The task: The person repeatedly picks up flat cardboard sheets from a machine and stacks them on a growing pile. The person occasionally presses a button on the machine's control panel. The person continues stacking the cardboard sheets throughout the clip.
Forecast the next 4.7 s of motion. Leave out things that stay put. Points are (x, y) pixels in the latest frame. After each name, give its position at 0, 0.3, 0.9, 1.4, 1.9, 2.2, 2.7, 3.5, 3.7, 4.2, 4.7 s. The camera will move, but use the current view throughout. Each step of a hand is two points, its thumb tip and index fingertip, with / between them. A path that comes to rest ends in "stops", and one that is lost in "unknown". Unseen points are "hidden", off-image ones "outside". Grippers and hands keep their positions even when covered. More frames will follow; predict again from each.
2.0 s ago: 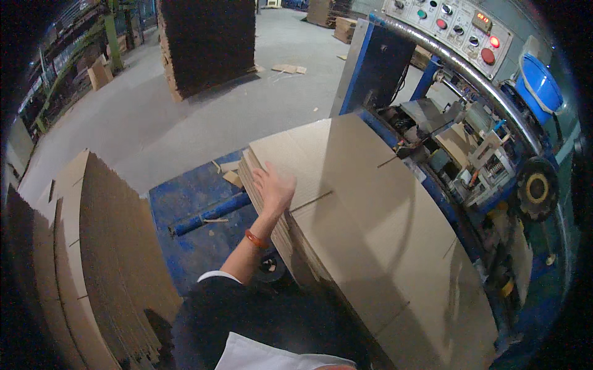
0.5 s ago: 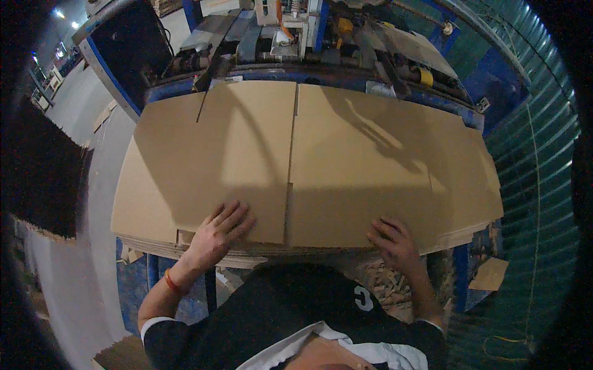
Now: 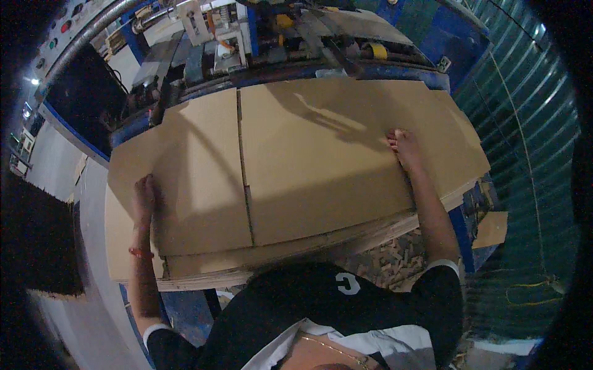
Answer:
flat cardboard sheet: (273, 166) (269, 160) (270, 154) (266, 146) (249, 71) (198, 51) hidden hidden hidden hidden hidden
flat cardboard sheet: hidden hidden (287, 242) (287, 242) (287, 242) (255, 174) (249, 178) (254, 195) (272, 186) (219, 112) (266, 197)
left hand: (151, 179)/(151, 176) (153, 168)/(156, 169) (159, 164)/(151, 161) (212, 231)/(201, 194) (192, 135)/(169, 112) (123, 245)/(109, 254) (101, 245)/(83, 249) (163, 267)/(157, 254) (169, 261)/(161, 245) (82, 258)/(86, 242) (83, 196)/(98, 190)
right hand: (395, 131)/(392, 134) (384, 123)/(384, 130) (373, 130)/(382, 124) (373, 194)/(373, 158) (347, 133)/(357, 116) (433, 177)/(445, 163) (446, 176)/(458, 182) (389, 245)/(392, 232) (384, 232)/(381, 224) (489, 162)/(483, 150) (404, 188)/(399, 157)

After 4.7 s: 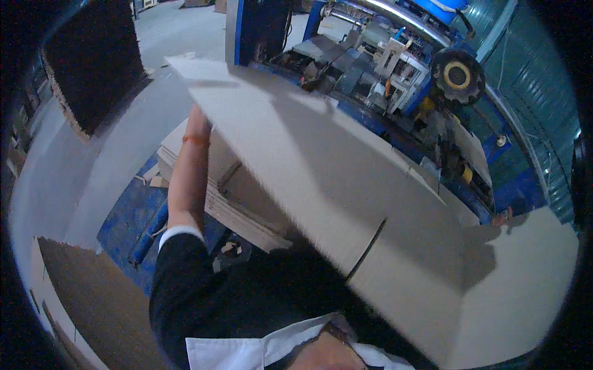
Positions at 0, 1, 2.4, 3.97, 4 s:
flat cardboard sheet: (361, 203) (337, 212) (391, 139) hidden hidden
flat cardboard sheet: (246, 194) (246, 194) (246, 194) (375, 199) (374, 203)
left hand: (202, 75)/(212, 85) (208, 164)/(207, 144) (325, 124)/(331, 104) (184, 146)/(185, 131) (189, 153)/(189, 137)
right hand: (441, 260)/(448, 241) (355, 321)/(353, 294) (410, 200)/(418, 190) (452, 297)/(467, 292) (440, 298)/(452, 293)

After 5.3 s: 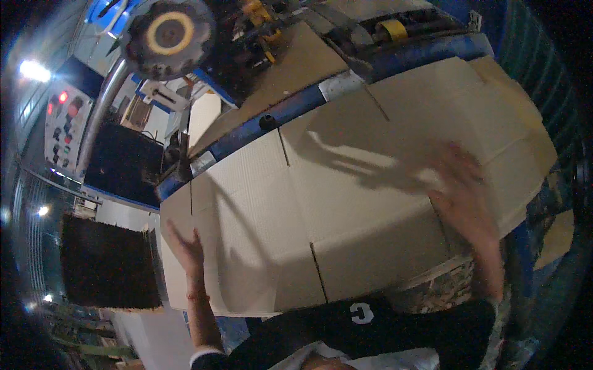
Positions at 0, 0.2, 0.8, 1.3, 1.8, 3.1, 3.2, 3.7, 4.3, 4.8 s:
flat cardboard sheet: (320, 199) (330, 195) (322, 201) (279, 239) (272, 239) (240, 110) (231, 102) hidden hidden hidden
left hand: (193, 232)/(168, 223) (175, 278)/(165, 285) (140, 302)/(145, 297) (161, 290)/(158, 284) (241, 296)/(241, 282) (233, 169)/(224, 150) (226, 165)/(215, 149) (191, 165)/(192, 166) stops
right hand: (441, 194)/(437, 166) (506, 212)/(523, 199) (491, 206)/(515, 199) (528, 190)/(536, 174) (383, 291)/(369, 290) (342, 112)/(336, 99) (341, 110)/(335, 97) (184, 144)/(192, 129) (183, 139)/(180, 130) (180, 143)/(174, 135)

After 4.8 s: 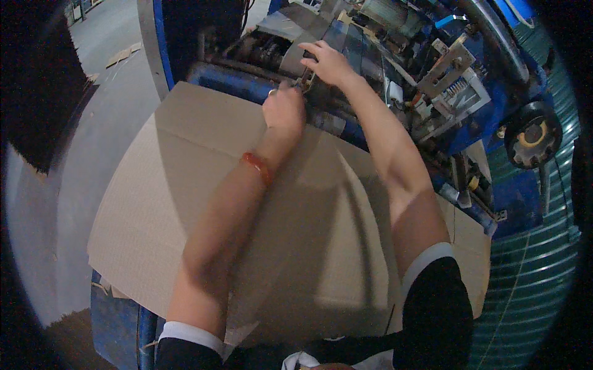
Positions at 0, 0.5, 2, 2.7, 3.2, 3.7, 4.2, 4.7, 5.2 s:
flat cardboard sheet: (296, 231) (296, 231) (335, 224) (357, 263) (365, 263) (411, 195) (480, 180) hidden hidden
flat cardboard sheet: hidden hidden hidden hidden (359, 259) (359, 259) (359, 259) (349, 241) (377, 250)
left hand: (296, 99)/(293, 97) (294, 98)/(293, 98) (131, 239)/(108, 235) (130, 292)/(116, 270) (288, 329)/(320, 316) (323, 206)/(346, 182) (249, 219)/(251, 187) (102, 242)/(100, 239) (49, 260)/(54, 231)
right hand: (302, 61)/(301, 44) (306, 61)/(304, 46) (441, 313)/(451, 312) (452, 341)/(465, 334) (399, 343)/(403, 334) (417, 260)/(425, 235) (445, 306)/(458, 291) (441, 327)/(455, 325) (459, 316)/(466, 316)

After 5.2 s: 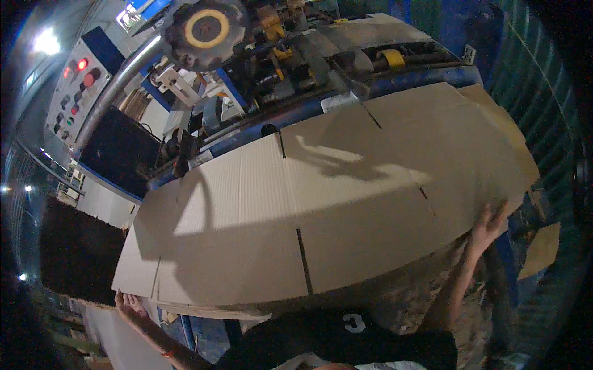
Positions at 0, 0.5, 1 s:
flat cardboard sheet: (310, 203) (292, 225) (292, 205)
left hand: (117, 294)/(120, 285) (159, 299)/(153, 291) (228, 282)/(230, 265)
right hand: (488, 205)/(503, 198) (415, 285)/(419, 269) (366, 273)/(350, 262)

